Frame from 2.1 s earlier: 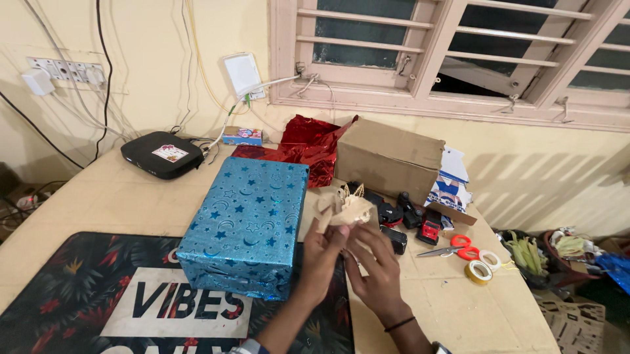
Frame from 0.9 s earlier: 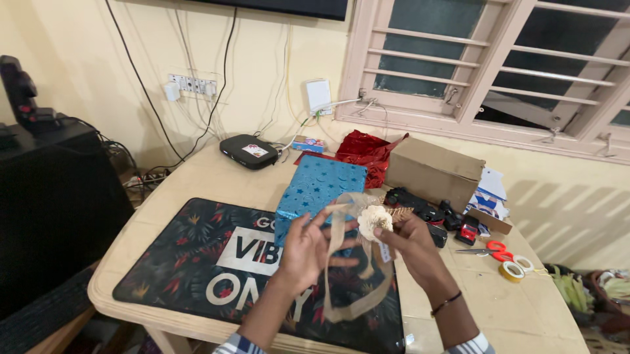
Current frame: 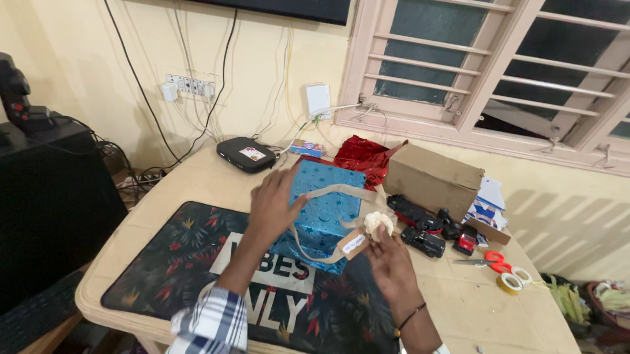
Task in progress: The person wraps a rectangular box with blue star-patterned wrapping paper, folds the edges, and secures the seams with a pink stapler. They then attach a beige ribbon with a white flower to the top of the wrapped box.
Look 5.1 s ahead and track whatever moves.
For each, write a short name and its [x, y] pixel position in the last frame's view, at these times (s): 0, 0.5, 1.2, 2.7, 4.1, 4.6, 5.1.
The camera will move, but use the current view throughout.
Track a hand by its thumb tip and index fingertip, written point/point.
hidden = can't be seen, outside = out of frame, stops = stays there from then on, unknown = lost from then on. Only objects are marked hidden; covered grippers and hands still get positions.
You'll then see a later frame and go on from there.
blue star-patterned wrapped box: [323, 211] [337, 222] [348, 226] [315, 227] [338, 233] stops
beige ribbon with white flower: [377, 225] [387, 229] [405, 225] [372, 185] [366, 190] [354, 175] [347, 188]
left hand: [308, 198]/[294, 168] [307, 218]/[295, 215] [333, 248]/[324, 241] [310, 250]/[299, 261] [347, 177]/[355, 183] [331, 171]/[334, 170] [327, 186]/[326, 186]
right hand: [384, 230]/[382, 222] [394, 232]/[387, 225] [409, 226]/[406, 218] [378, 185]/[373, 189] [376, 190]/[373, 191] [380, 208]/[375, 210] [381, 206]/[380, 210]

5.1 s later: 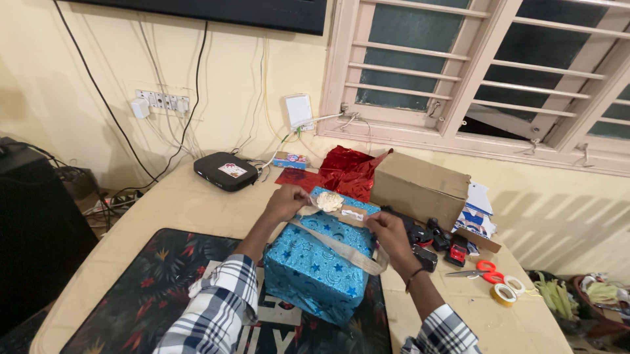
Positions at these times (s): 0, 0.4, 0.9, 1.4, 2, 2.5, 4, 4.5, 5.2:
blue star-patterned wrapped box: [320, 256] [320, 256] [325, 259] [326, 258] [336, 231] [336, 209] stops
beige ribbon with white flower: [330, 203] [331, 201] [330, 203] [329, 202] [337, 180] [326, 200] [321, 211] [321, 205] [320, 197]
left hand: [308, 202]/[308, 201] [310, 200]/[309, 199] [307, 204]/[302, 206] [309, 205]/[298, 210] [313, 181]/[305, 186] [298, 192]/[290, 195] [290, 214]/[289, 213] [289, 200]/[288, 199] [291, 185]/[289, 172]
right hand: [368, 221]/[367, 225] [365, 220]/[370, 223] [365, 221]/[379, 219] [381, 232]/[377, 225] [388, 208]/[376, 203] [379, 210]/[378, 192] [399, 219]/[394, 217] [403, 213]/[402, 217] [401, 199]/[405, 198]

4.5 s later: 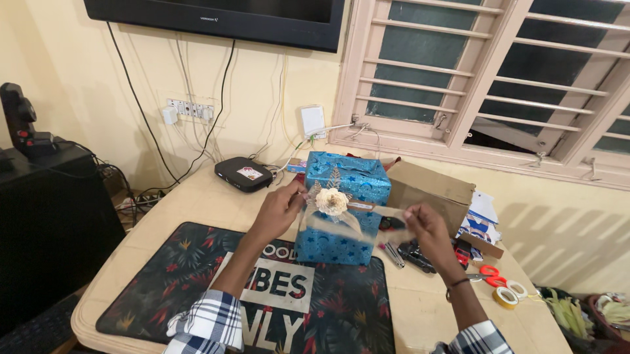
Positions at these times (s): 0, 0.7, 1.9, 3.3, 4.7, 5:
beige ribbon with white flower: [332, 203] [332, 195] [325, 203] [321, 211] [319, 236] [319, 228]
left hand: [304, 195]/[304, 195] [307, 181]/[305, 171] [307, 166]/[320, 158] [309, 153]/[310, 153] [297, 168]/[306, 166] [284, 193]/[296, 189]
right hand: [405, 213]/[405, 217] [403, 199]/[408, 199] [398, 173]/[385, 169] [408, 175]/[385, 170] [393, 210]/[385, 202] [394, 216]/[393, 202]

